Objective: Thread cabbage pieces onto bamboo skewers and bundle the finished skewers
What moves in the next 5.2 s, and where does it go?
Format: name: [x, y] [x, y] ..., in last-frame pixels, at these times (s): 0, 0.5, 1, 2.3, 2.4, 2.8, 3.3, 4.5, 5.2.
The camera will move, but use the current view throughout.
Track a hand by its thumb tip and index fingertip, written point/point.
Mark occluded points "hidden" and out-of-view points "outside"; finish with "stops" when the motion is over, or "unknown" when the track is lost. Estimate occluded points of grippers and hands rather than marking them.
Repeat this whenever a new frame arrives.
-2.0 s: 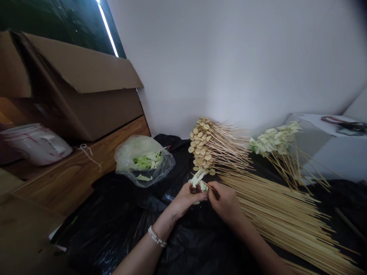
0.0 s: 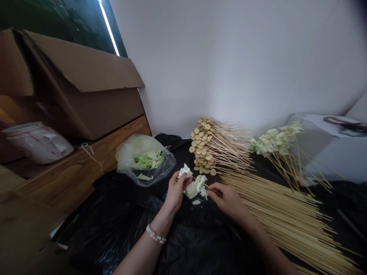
bamboo skewer with cabbage: [206, 186] [205, 184] [205, 184] [207, 186] [206, 185] [200, 181] [200, 182] [210, 170] [200, 184]
pale cabbage leaf: [185, 171] [192, 174] [195, 176] [202, 179] [201, 179] [190, 171] [189, 172] [202, 161] [190, 177]
small cabbage scrap: hidden hidden hidden hidden hidden hidden [205, 206] [194, 179] [183, 169]
left hand: [188, 173]/[186, 173] [194, 176]/[196, 173] [196, 179]/[196, 172] [201, 184]/[203, 175] [198, 181]/[200, 173] [193, 177]/[187, 165] [195, 179]/[193, 169] [196, 181]/[197, 179] [184, 172]/[182, 167]
right hand: [209, 190]/[207, 194] [210, 188]/[205, 191] [211, 190]/[206, 193] [211, 188]/[208, 196] [209, 188]/[207, 195] [207, 188]/[208, 199] [206, 189]/[203, 197] [217, 180]/[214, 182] [209, 190]/[205, 193]

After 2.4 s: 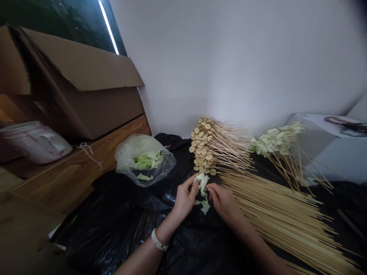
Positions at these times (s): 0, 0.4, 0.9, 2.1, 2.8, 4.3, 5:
bamboo skewer with cabbage: [206, 186] [200, 181] [200, 182] [210, 170] [201, 184] [210, 171] [203, 175]
pale cabbage leaf: [201, 179] [190, 171] [190, 172] [202, 161] [190, 178] [202, 161] [196, 168]
small cabbage scrap: hidden hidden [206, 207] [194, 180] [183, 169] [198, 158] [192, 164]
small cabbage scrap: hidden [197, 202] [197, 202] [197, 202] [197, 202] hidden [181, 171]
left hand: [199, 181]/[200, 174] [193, 177]/[187, 165] [196, 179]/[194, 169] [196, 181]/[198, 180] [184, 172]/[182, 167] [199, 205]/[200, 198] [185, 171]/[183, 170]
right hand: [210, 188]/[207, 195] [208, 189]/[208, 200] [207, 189]/[204, 197] [218, 180]/[214, 182] [209, 190]/[205, 194] [218, 180]/[214, 179] [213, 184]/[209, 184]

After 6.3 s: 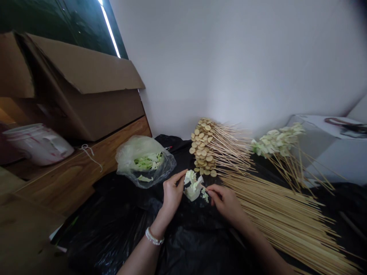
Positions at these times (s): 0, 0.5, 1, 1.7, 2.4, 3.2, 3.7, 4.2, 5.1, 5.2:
bamboo skewer with cabbage: [201, 185] [213, 170] [269, 153] [267, 149] hidden hidden hidden hidden hidden hidden
pale cabbage leaf: [192, 178] [205, 160] [263, 146] hidden hidden hidden hidden hidden hidden hidden
white cabbage chunk: [192, 193] [192, 193] [192, 193] [192, 193] [192, 193] [192, 193] [194, 189] [198, 184] [215, 193] [215, 193]
left hand: [185, 176]/[188, 170] [193, 181]/[194, 175] [193, 180]/[195, 178] [191, 180]/[193, 178] [192, 180]/[195, 178] [192, 180]/[195, 179] [198, 193]/[195, 185] [200, 184]/[196, 178] [215, 205]/[211, 185] [214, 204]/[211, 186]
right hand: [209, 191]/[204, 195] [221, 182]/[216, 179] [274, 165]/[268, 160] [272, 156]/[266, 151] [271, 158]/[267, 157] [237, 189]/[236, 194] [227, 190]/[224, 191] [218, 194]/[217, 183] [213, 202]/[213, 181] [214, 203]/[213, 181]

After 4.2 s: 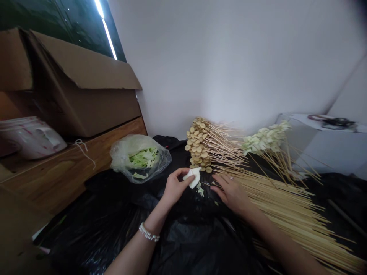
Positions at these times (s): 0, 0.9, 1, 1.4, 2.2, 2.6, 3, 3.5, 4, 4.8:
white cabbage chunk: [193, 177] [210, 184] [210, 184] [211, 185] [211, 188] [212, 194] [213, 196] [213, 193] [212, 192] [210, 191]
left hand: [194, 177]/[191, 172] [210, 195]/[206, 178] [209, 194]/[206, 178] [208, 192]/[206, 179] [207, 190]/[204, 183] [210, 195]/[212, 180] [211, 198]/[214, 190] [208, 192]/[213, 173] [206, 192]/[215, 177] [203, 188]/[209, 183]
right hand: [213, 187]/[212, 177] [208, 193]/[208, 173] [208, 194]/[208, 173] [211, 195]/[207, 173] [206, 196]/[205, 178] [211, 196]/[205, 186] [209, 194]/[203, 188] [209, 193]/[204, 185] [207, 198]/[204, 182] [205, 200]/[202, 184]

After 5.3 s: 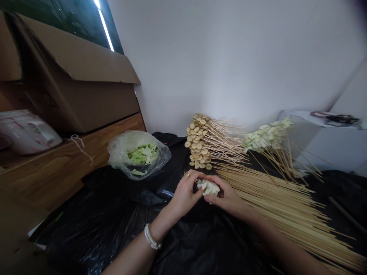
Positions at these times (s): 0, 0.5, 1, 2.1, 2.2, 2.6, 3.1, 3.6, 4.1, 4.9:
white cabbage chunk: [209, 187] [211, 187] [215, 187] [210, 185] [209, 185] [209, 187] [209, 186] [210, 183] [214, 179] [208, 183]
white cabbage leaf piece: hidden hidden hidden hidden hidden hidden hidden [198, 184] [189, 178] hidden
left hand: [203, 188]/[207, 180] [203, 180]/[204, 179] [197, 173]/[198, 171] [207, 188]/[208, 175] [204, 186]/[207, 174] [201, 187]/[208, 177] [205, 185]/[211, 183] [206, 183]/[206, 190] [195, 179]/[195, 178] [210, 193]/[206, 174]
right hand: [205, 197]/[203, 180] [206, 198]/[203, 177] [218, 190]/[206, 177] [203, 197]/[204, 174] [202, 197]/[205, 174] [204, 197]/[204, 175] [205, 197]/[204, 174] [208, 192]/[207, 174] [214, 183]/[211, 170] [206, 196]/[205, 172]

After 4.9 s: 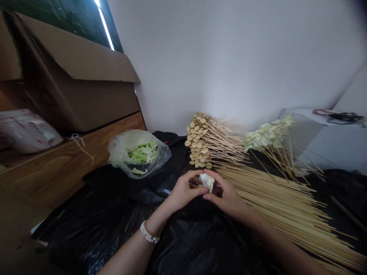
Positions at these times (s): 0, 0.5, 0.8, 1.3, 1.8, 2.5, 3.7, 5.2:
white cabbage chunk: [207, 182] [208, 182] [208, 183] [208, 185] [209, 185] [210, 184] [213, 186] [214, 182]
left hand: [209, 192]/[206, 172] [203, 189]/[207, 171] [199, 187]/[207, 171] [202, 187]/[205, 176] [204, 190]/[207, 178] [205, 189]/[210, 177] [205, 190]/[212, 181] [205, 182]/[205, 182]
right hand: [205, 195]/[204, 171] [210, 192]/[204, 172] [212, 193]/[204, 174] [211, 195]/[203, 177] [210, 195]/[206, 183] [211, 189]/[207, 182] [213, 189]/[206, 186] [212, 188]/[211, 185]

